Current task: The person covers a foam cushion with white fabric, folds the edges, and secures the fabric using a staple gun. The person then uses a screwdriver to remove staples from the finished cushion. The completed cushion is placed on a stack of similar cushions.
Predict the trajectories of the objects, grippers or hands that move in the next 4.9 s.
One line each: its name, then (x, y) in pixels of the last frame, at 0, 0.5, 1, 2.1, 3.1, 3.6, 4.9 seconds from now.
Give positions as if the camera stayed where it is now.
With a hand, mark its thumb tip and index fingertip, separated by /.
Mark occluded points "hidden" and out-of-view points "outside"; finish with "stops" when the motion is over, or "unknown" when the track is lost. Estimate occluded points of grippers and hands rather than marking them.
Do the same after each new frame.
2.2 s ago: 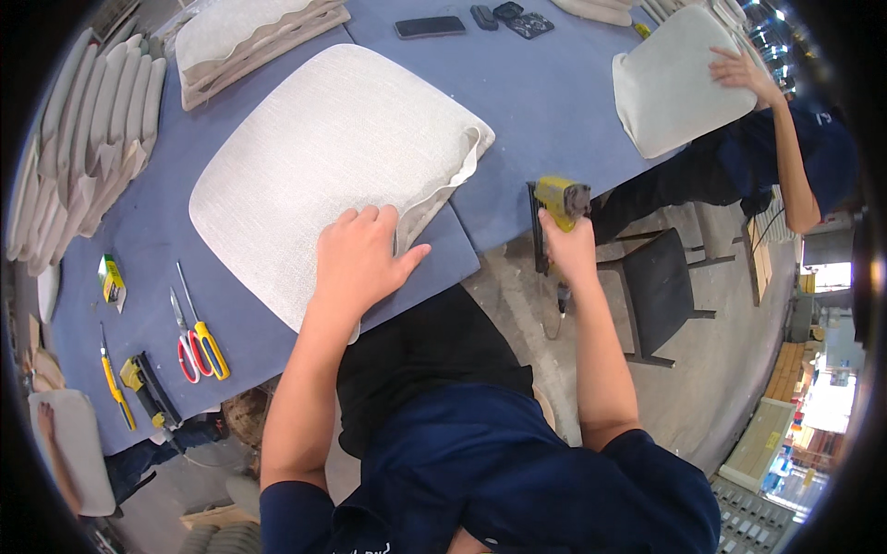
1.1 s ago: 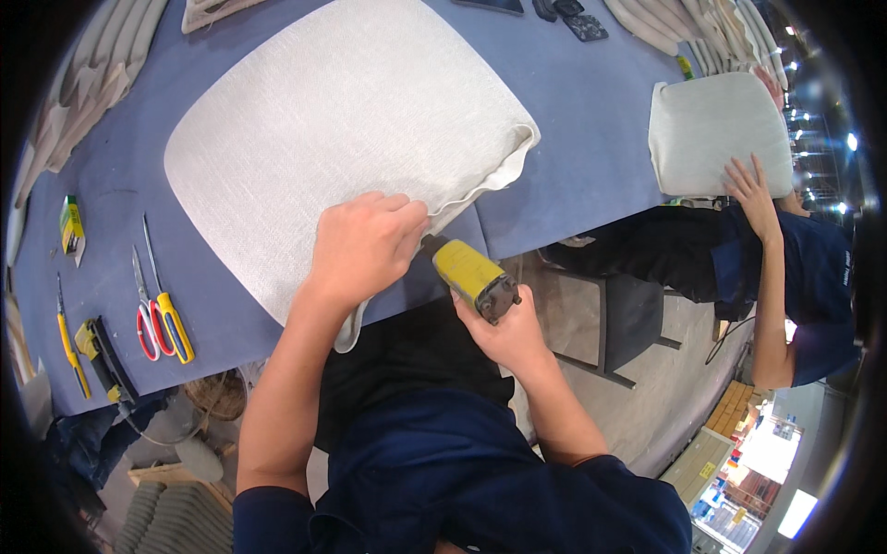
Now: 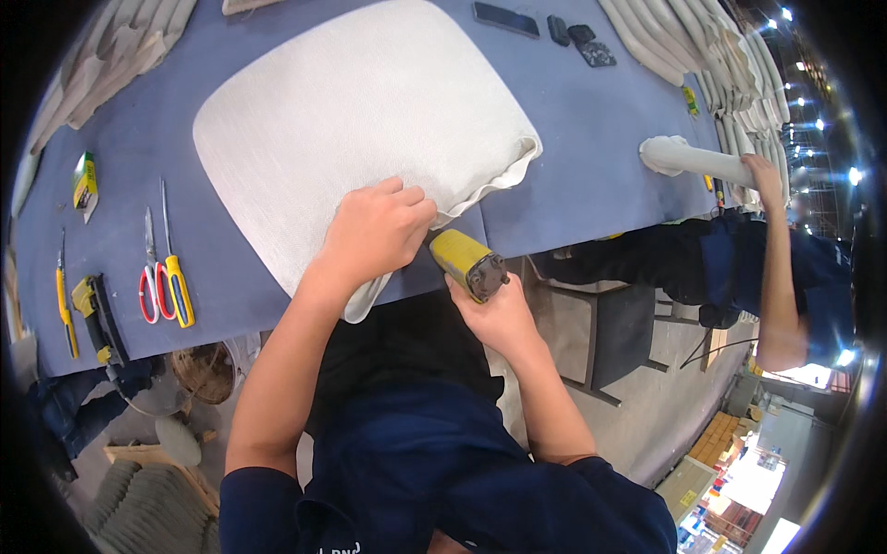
white fabric-covered seat cushion: (364, 141) (367, 143) (369, 139) (370, 137) (365, 147) (368, 141) (387, 140)
yellow pneumatic staple gun: (467, 263) (469, 275) (458, 271) (456, 279) (445, 291) (441, 289) (477, 289)
left hand: (424, 221)/(413, 224) (420, 228)/(405, 230) (419, 230)/(404, 232) (405, 237)/(388, 239) (401, 239)/(379, 243) (399, 236)/(378, 238) (361, 226)/(353, 220)
right hand: (451, 283)/(454, 275) (449, 294)/(452, 280) (442, 291)/(447, 281) (435, 305)/(441, 291) (424, 314)/(431, 304) (422, 310)/(423, 292) (459, 305)/(460, 289)

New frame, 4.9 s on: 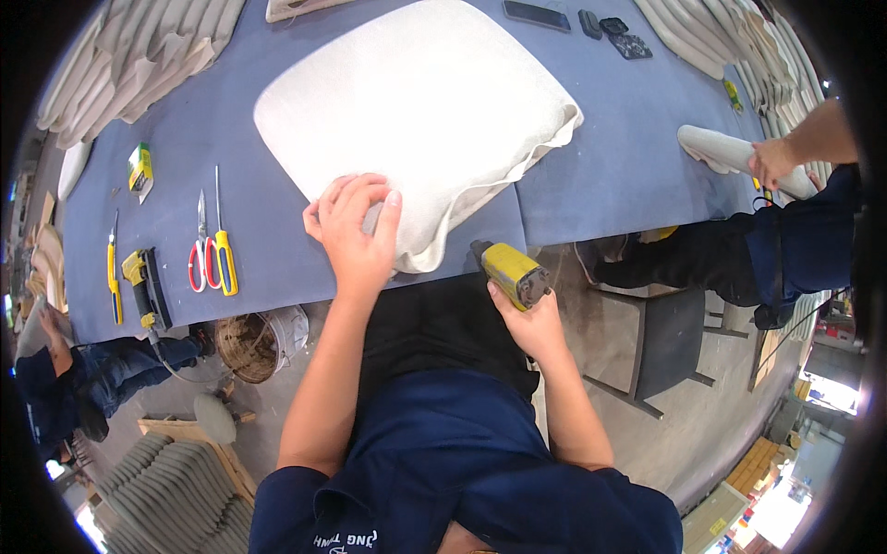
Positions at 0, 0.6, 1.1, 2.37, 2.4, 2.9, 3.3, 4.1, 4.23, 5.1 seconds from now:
yellow pneumatic staple gun: (511, 273) (499, 277) (488, 278) (475, 275) (476, 271) (477, 278) (471, 276) (467, 280) (462, 279) (459, 288)
left hand: (393, 203)/(387, 199) (440, 222)/(418, 228) (444, 212)/(419, 221) (434, 223)/(409, 228) (433, 224)/(410, 228) (420, 228)/(398, 227) (421, 231)/(400, 231) (418, 232)/(396, 231) stops
right hand: (493, 288)/(495, 273) (483, 296)/(491, 287) (467, 306)/(472, 276) (458, 297)/(462, 278) (458, 293)/(461, 278) (457, 306)/(463, 285) (454, 299)/(456, 281) (448, 304)/(453, 287) (445, 303)/(451, 286) (444, 317)/(445, 295)

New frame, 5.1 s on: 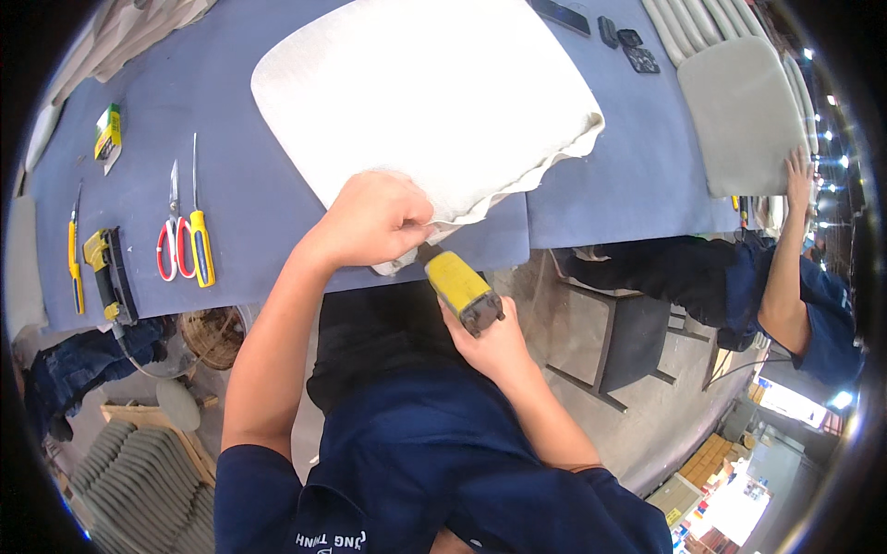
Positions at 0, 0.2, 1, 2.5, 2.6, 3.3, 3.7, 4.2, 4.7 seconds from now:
white fabric-covered seat cushion: (425, 114) (425, 114) (424, 126) (423, 127) (422, 131) (448, 123) (464, 108) (393, 68) (368, 61)
yellow pneumatic staple gun: (460, 288) (468, 285) (449, 291) (443, 306) (442, 309) (471, 288) (513, 310) (581, 228) (578, 170)
left hand: (423, 230)/(397, 227) (421, 241)/(395, 238) (421, 232)/(392, 232) (414, 235)/(383, 234) (414, 237)/(385, 237) (357, 252)/(378, 219) (401, 233)/(432, 193) (244, 322)/(170, 241) (182, 296)/(146, 205)
right hand: (443, 317)/(446, 295) (445, 306)/(449, 292) (436, 314)/(440, 300) (429, 339)/(434, 302) (428, 341)/(432, 303) (467, 318)/(473, 298) (513, 334)/(520, 326) (585, 251)/(592, 239) (561, 182)/(588, 142)

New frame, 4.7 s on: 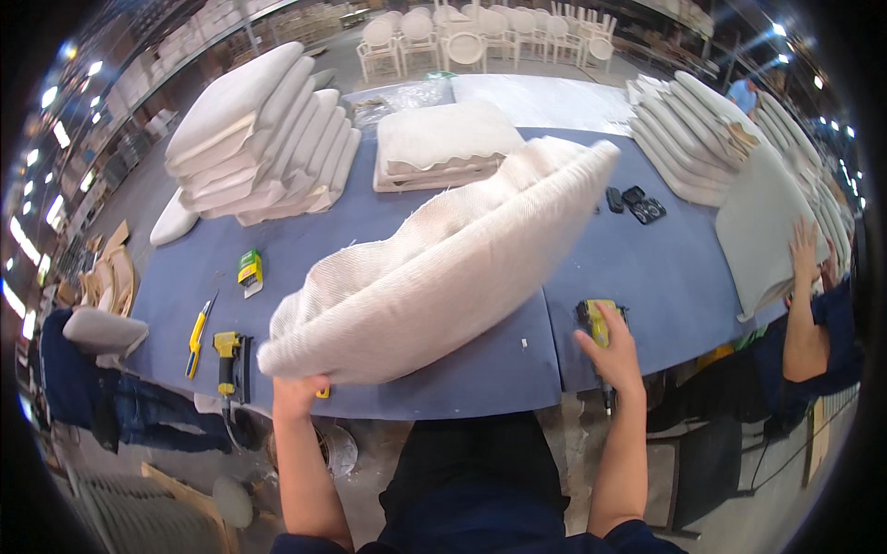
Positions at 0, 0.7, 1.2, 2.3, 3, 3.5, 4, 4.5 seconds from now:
white fabric-covered seat cushion: (443, 270) (453, 296) (466, 309) (503, 256) (487, 273) (495, 299) (476, 297) (465, 295)
yellow pneumatic staple gun: (600, 325) (600, 371) (600, 371) (600, 371) (600, 371) (600, 371) hidden hidden
left hand: (323, 377)/(303, 324) (241, 291)/(265, 249) (213, 257)/(178, 224) (455, 163)/(442, 151) (255, 140)/(251, 118) (492, 220)/(442, 134) (451, 328)/(385, 257) (661, 384)/(672, 328)
right hand: (578, 336)/(599, 301) (630, 385)/(645, 293) (620, 380)/(630, 317) (637, 255)/(626, 239) (632, 308)/(644, 281) (628, 363)/(637, 294) (613, 361)/(626, 299) (630, 379)/(645, 322)

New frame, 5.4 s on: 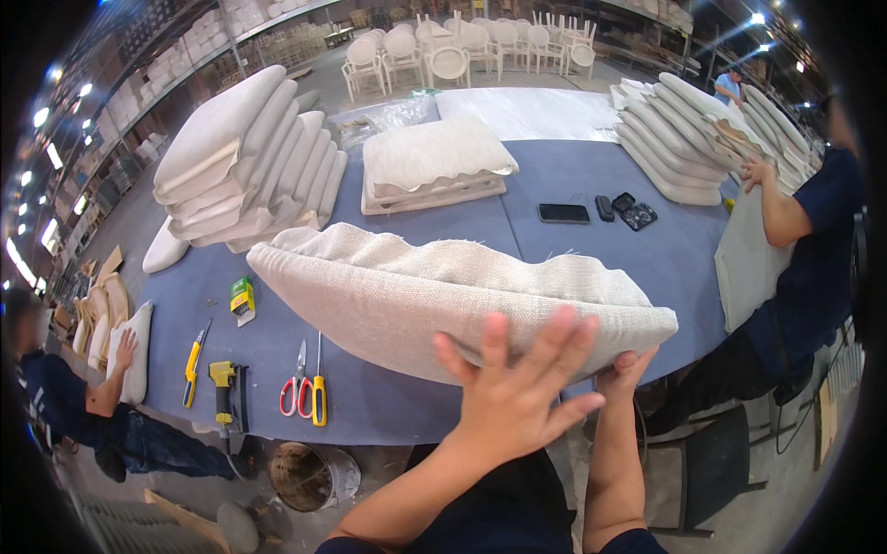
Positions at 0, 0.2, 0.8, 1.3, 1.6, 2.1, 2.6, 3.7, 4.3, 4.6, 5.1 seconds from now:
white fabric-covered seat cushion: (464, 302) (459, 304) (482, 314) (488, 313) (461, 311) (456, 288) (470, 327) (465, 297) (457, 311) (464, 307) (508, 301)
yellow-handled screwdriver: (319, 381) (319, 381) (319, 381) (319, 381) (319, 381) (319, 381) (319, 381) (319, 381) (321, 375) (257, 361) (537, 311)
left hand: (592, 395)/(578, 321) (561, 379)/(562, 312) (529, 312)/(514, 216) (514, 268)/(489, 169) (215, 214)/(196, 174) (651, 365)/(676, 288) (383, 205)/(348, 164) (460, 399)/(457, 390) (333, 394)/(314, 382) (258, 373)/(261, 364) (601, 345)/(593, 287)
right hand: (625, 362)/(617, 307) (613, 366)/(615, 314) (608, 363)/(612, 321) (604, 354)/(609, 319) (608, 364)/(621, 318) (622, 342)/(620, 299) (614, 386)/(632, 324) (631, 349)/(634, 312) (602, 371)/(617, 316) (587, 343)/(594, 307) (562, 336)/(584, 289)

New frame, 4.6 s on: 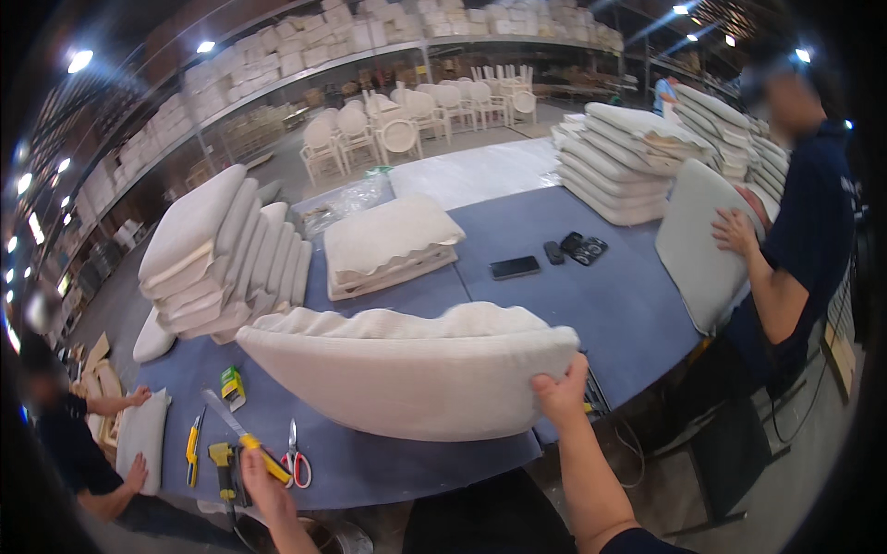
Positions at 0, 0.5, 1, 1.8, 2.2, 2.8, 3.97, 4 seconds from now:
white fabric-covered seat cushion: (413, 371) (442, 360) (450, 372) (466, 362) (484, 359) (490, 372) (427, 370) (429, 370)
yellow-handled screwdriver: (249, 440) (487, 358) (579, 223) (503, 162) (575, 283) (583, 293) (543, 253) (557, 247)
left hand: (252, 450)/(253, 443) (487, 381)/(471, 339) (593, 227)/(570, 227) (537, 166)/(526, 166) (607, 254)/(576, 228) (594, 271)/(577, 249) (535, 286)/(528, 236) (535, 286)/(527, 235)
right hand: (525, 382)/(534, 349) (497, 381)/(514, 336) (498, 381)/(515, 336) (492, 390)/(516, 333) (503, 363)/(520, 316) (509, 339)/(519, 307) (536, 283)/(522, 261) (542, 277)/(532, 260)

